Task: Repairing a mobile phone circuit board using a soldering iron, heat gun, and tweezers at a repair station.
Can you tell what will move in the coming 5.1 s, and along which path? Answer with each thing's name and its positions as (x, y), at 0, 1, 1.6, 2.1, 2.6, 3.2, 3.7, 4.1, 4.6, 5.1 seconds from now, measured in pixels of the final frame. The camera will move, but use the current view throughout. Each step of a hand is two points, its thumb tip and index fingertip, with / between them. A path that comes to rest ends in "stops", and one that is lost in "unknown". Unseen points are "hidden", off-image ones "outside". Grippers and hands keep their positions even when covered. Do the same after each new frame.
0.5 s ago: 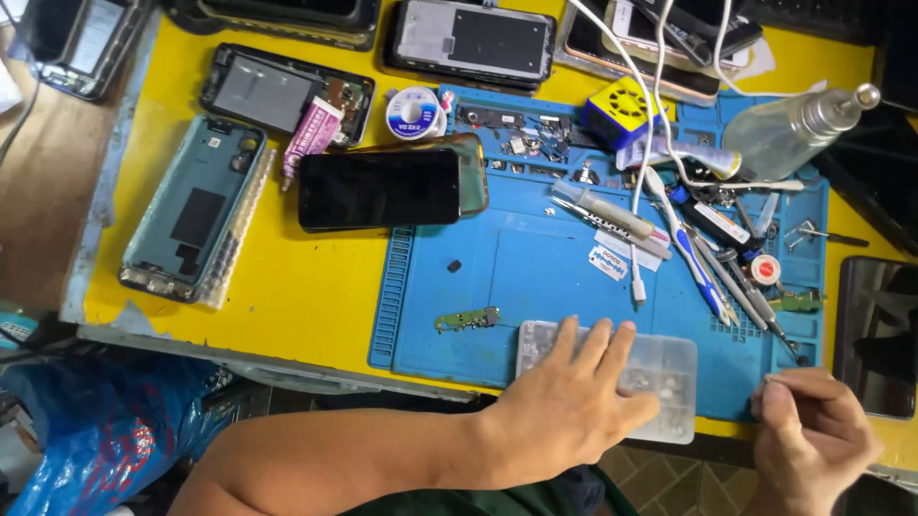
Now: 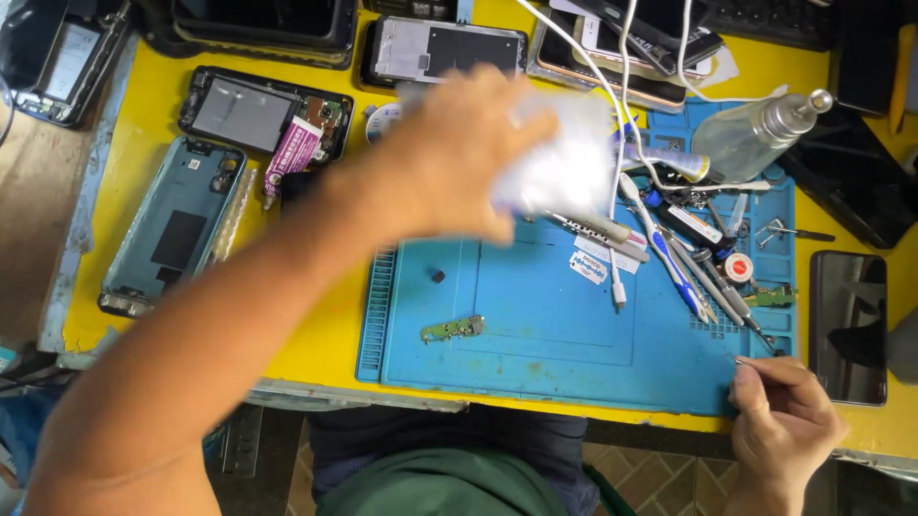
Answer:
clear plastic compartment box: (528, 151) (444, 64) (444, 64) (444, 64) (444, 64) (444, 64) (444, 64) (444, 64) (444, 64) hidden
soldering iron with blue handle: hidden hidden hidden hidden (188, 485) (502, 438) (556, 368) (475, 400) (511, 400) (607, 407)
tiny metal charging connector: (739, 361) hidden (517, 331) stops
left hand: (505, 236)/(551, 141) (18, 365)/(68, 356) unknown
right hand: (737, 368)/(751, 363) (563, 325)/(542, 315) (542, 339)/(543, 332) (828, 140)/outside (426, 449)/(405, 412) (519, 396)/(505, 386) (556, 424)/(537, 388) (474, 441)/(486, 380) (521, 433)/(518, 391) (605, 425)/(610, 396)

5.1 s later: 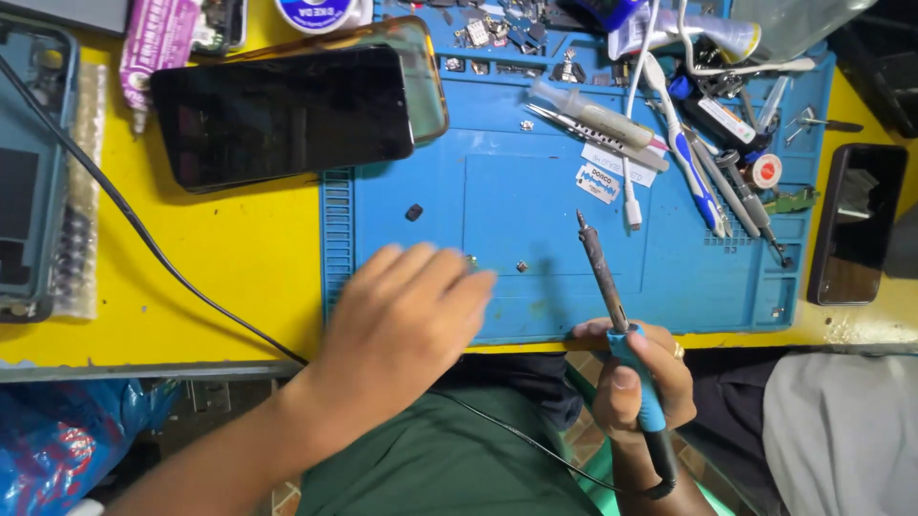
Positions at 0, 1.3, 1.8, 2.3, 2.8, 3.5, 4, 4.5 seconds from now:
soldering iron with blue handle: (627, 348) (524, 365) (512, 361) (515, 369) (514, 374) (515, 378) stops
left hand: (468, 279)/(473, 296) (365, 290)/(368, 296) (386, 286)/(384, 291) (383, 289)/(382, 296) (375, 288)/(380, 298) (370, 282)/(379, 300) (358, 282)/(377, 301) (367, 284)/(381, 298)
right hand: (626, 368)/(630, 335) (532, 379)/(515, 356) (523, 371)/(501, 355) (524, 392)/(505, 365) (517, 390)/(509, 373) (512, 386)/(510, 380) (512, 395)/(508, 383) (509, 390)/(503, 383)

